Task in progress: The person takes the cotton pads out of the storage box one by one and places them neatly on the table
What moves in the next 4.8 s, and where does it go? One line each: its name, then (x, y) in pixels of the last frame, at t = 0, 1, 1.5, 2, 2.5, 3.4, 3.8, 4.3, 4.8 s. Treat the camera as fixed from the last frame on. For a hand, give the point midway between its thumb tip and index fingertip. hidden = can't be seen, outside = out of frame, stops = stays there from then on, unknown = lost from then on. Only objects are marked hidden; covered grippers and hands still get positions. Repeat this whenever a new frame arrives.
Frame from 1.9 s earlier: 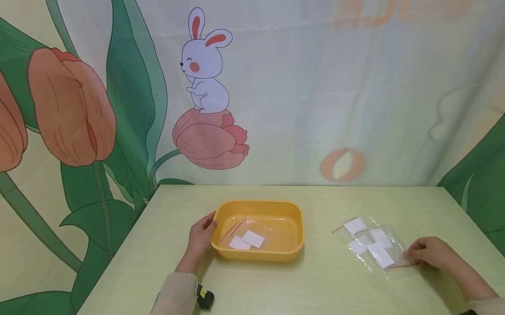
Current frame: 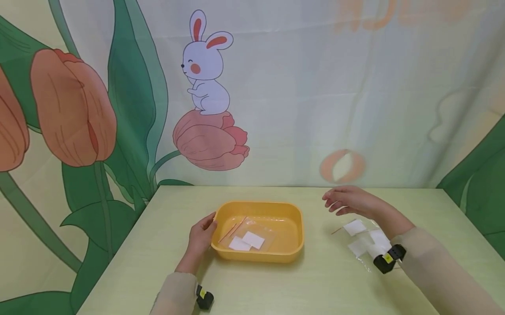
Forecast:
right hand: (311, 194) (276, 188) (264, 191) (256, 195) (252, 203) (253, 215) (255, 220) (257, 222) (253, 221)

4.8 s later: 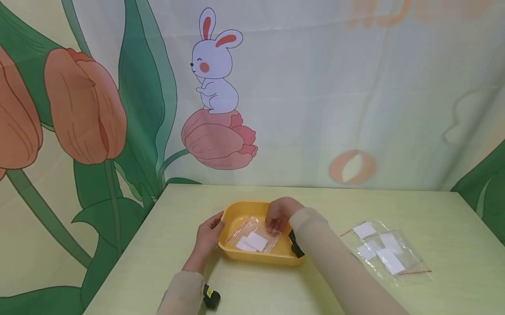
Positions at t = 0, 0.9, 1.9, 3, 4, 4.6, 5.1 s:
clear zip bag with white cotton pad: (257, 238) (257, 234) (263, 219) (304, 212) (347, 235) (360, 257) (373, 262)
right hand: (260, 221) (257, 216) (264, 201) (302, 197) (341, 220) (351, 237) (363, 243)

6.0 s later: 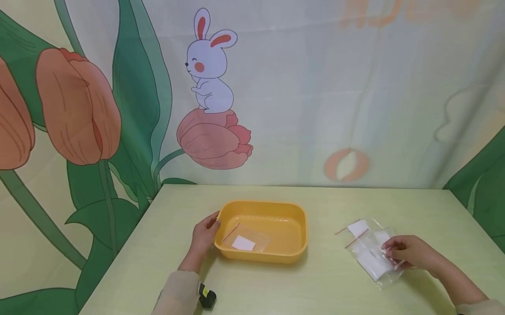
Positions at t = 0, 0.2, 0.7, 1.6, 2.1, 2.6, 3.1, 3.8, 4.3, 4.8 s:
right hand: (365, 241) (365, 242) (364, 243) (366, 240) (363, 227) (359, 220) (350, 210) (322, 195) (300, 191) (281, 191)

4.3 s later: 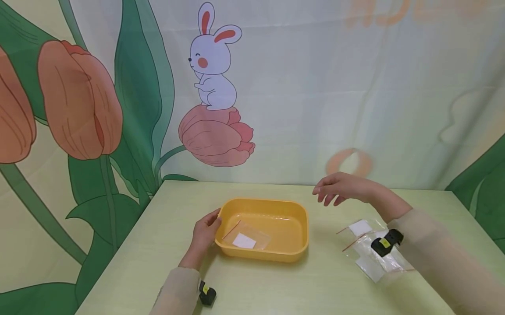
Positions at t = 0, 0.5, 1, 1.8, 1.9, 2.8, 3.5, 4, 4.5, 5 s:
right hand: (302, 191) (283, 190) (262, 193) (250, 202) (250, 203) (252, 215) (251, 221) (250, 222) (249, 220) (252, 214)

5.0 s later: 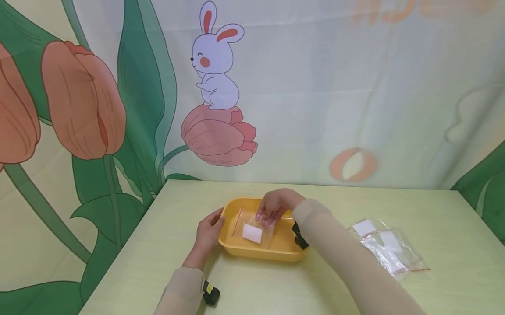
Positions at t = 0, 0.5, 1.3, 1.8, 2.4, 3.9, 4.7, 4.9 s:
clear zip bag with white cotton pad: (254, 229) (257, 224) (269, 210) (288, 205) (312, 205) (360, 234) (365, 239) (365, 239)
right hand: (254, 214) (256, 207) (265, 197) (284, 193) (307, 195) (349, 223) (358, 229) (361, 228)

